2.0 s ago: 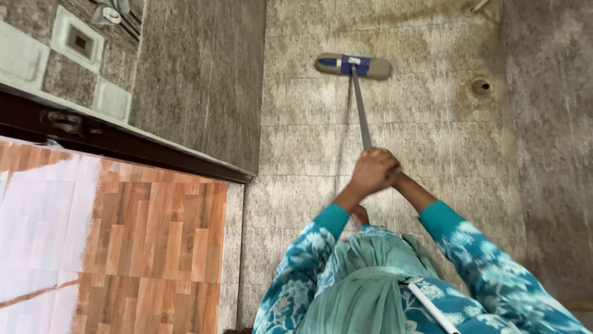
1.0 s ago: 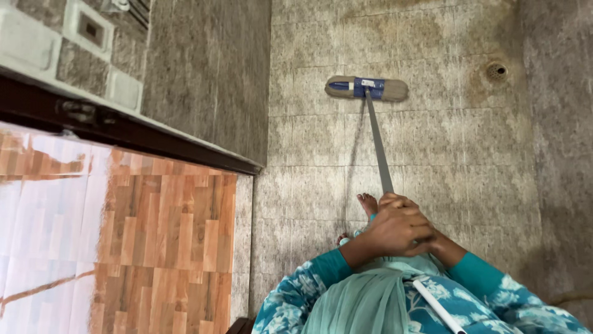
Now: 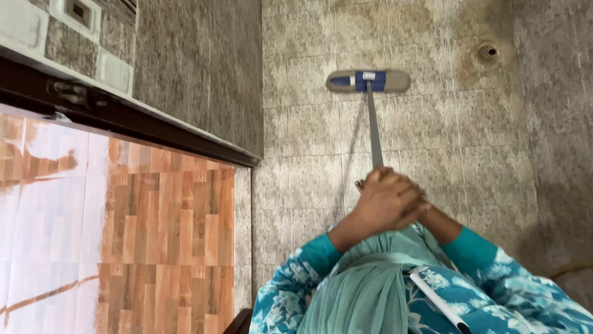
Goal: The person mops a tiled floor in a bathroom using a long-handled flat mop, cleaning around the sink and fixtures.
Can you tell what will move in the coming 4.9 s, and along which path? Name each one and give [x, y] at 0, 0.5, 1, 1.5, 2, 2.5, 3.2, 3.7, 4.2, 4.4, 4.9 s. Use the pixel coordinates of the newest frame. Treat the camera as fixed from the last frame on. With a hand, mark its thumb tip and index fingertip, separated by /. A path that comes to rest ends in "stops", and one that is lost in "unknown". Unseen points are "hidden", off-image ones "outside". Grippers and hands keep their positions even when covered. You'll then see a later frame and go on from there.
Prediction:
long-handled flat mop with blue and grey head: [369, 86] [373, 64] [375, 27] [385, 76] [390, 47] [401, 39] [404, 20] [408, 51] [409, 24] [410, 26] [413, 49]
left hand: [424, 208]/[416, 191] [425, 189]/[419, 182] [392, 138]/[391, 133] [429, 190]/[428, 179] [419, 160]/[420, 153] [448, 136]/[445, 129] [430, 133]/[429, 127] [465, 172]/[461, 160] [429, 137]/[428, 132] [432, 139]/[434, 132] [478, 160]/[481, 150]
right hand: [379, 192]/[372, 184] [380, 182]/[374, 175] [363, 136]/[359, 134] [378, 180]/[374, 175] [381, 147]/[378, 144] [393, 133]/[389, 131] [390, 128]/[387, 127] [406, 160]/[402, 157] [395, 131]/[391, 130] [395, 135]/[392, 134] [414, 156]/[410, 153]

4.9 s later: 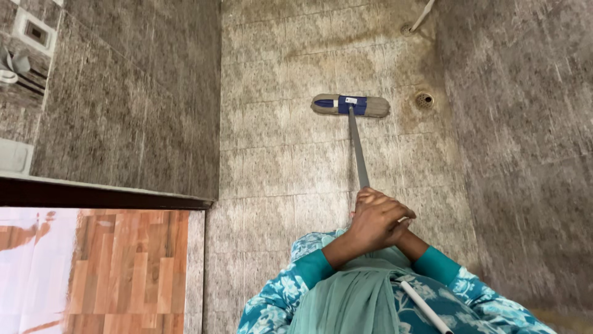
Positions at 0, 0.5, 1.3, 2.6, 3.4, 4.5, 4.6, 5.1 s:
long-handled flat mop with blue and grey head: [351, 109] [351, 83] [359, 99] [369, 91] [367, 142] [360, 147] [362, 147] [365, 124]
left hand: [410, 226]/[412, 216] [370, 172]/[376, 167] [394, 211]/[390, 207] [398, 203]/[396, 195] [398, 311]/[399, 301] [399, 310]/[398, 295] [394, 323]/[394, 308] [403, 277]/[397, 261]
right hand: [363, 208]/[360, 204] [346, 171]/[343, 171] [351, 202]/[357, 198] [352, 185]/[358, 183] [353, 266]/[356, 254] [364, 242]/[372, 243] [359, 253]/[367, 254] [358, 222]/[369, 225]

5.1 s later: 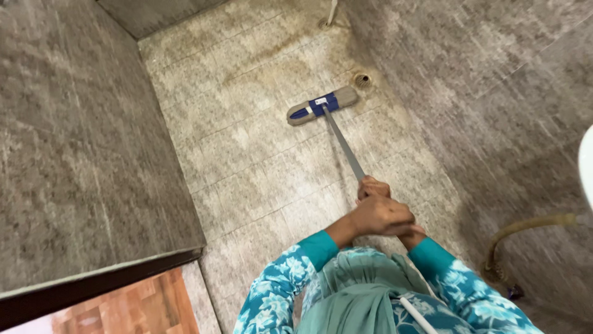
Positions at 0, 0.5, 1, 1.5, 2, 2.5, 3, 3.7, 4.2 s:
long-handled flat mop with blue and grey head: [325, 109] [327, 95] [333, 119] [326, 96] [335, 102] [334, 111] [330, 77] [335, 113] [340, 81]
left hand: [416, 236]/[405, 224] [393, 205]/[380, 198] [411, 270]/[408, 258] [396, 208]/[402, 196] [401, 215]/[390, 205] [403, 260]/[389, 249] [383, 194]/[369, 195] [393, 257]/[383, 249] [378, 180]/[374, 177]
right hand: [355, 202]/[366, 202] [343, 189]/[353, 187] [348, 219]/[361, 219] [344, 178]/[356, 178] [356, 184]/[363, 184] [357, 211]/[360, 211] [351, 171]/[350, 175] [352, 215]/[356, 211] [345, 169]/[344, 169]

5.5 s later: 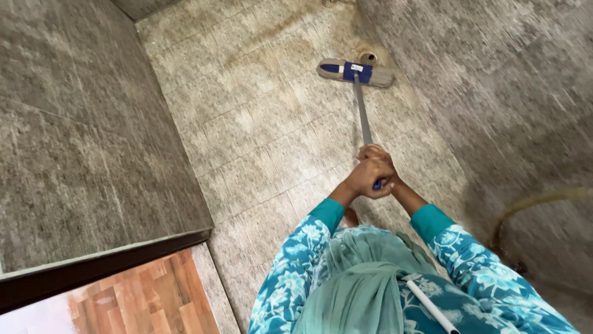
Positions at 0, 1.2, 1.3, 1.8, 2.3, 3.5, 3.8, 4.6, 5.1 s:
long-handled flat mop with blue and grey head: [357, 77] [326, 92] [327, 88] [320, 133] [316, 117] [299, 125] [281, 95] [293, 154] [266, 102]
left hand: [392, 186]/[381, 183] [384, 197]/[372, 185] [379, 184]/[368, 172] [395, 251]/[385, 224] [393, 249]/[383, 221] [402, 257]/[391, 240] [365, 198]/[359, 188] [390, 281]/[377, 262] [355, 190]/[346, 182]
right hand: [361, 163]/[362, 162] [356, 166]/[349, 168] [352, 159]/[347, 156] [357, 207]/[352, 205] [354, 205]/[353, 203] [353, 217]/[358, 216] [331, 179]/[329, 174] [341, 236]/[345, 232] [319, 173]/[318, 169]

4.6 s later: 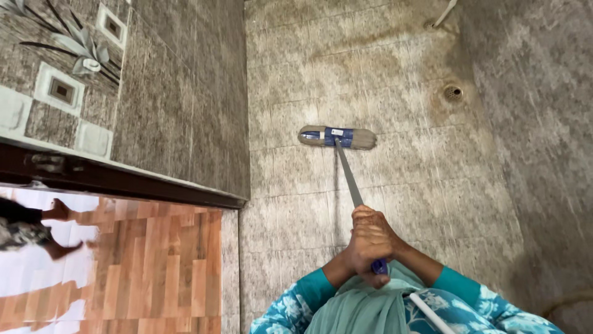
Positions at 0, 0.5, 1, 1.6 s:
long-handled flat mop with blue and grey head: [337, 141] [327, 93] [327, 130] [322, 100]
left hand: [390, 278]/[383, 259] [381, 196]/[374, 187] [404, 270]/[389, 255] [380, 188]/[371, 181]
right hand: [353, 234]/[358, 230] [350, 175]/[350, 171] [353, 225]/[361, 224] [354, 175]/[349, 167]

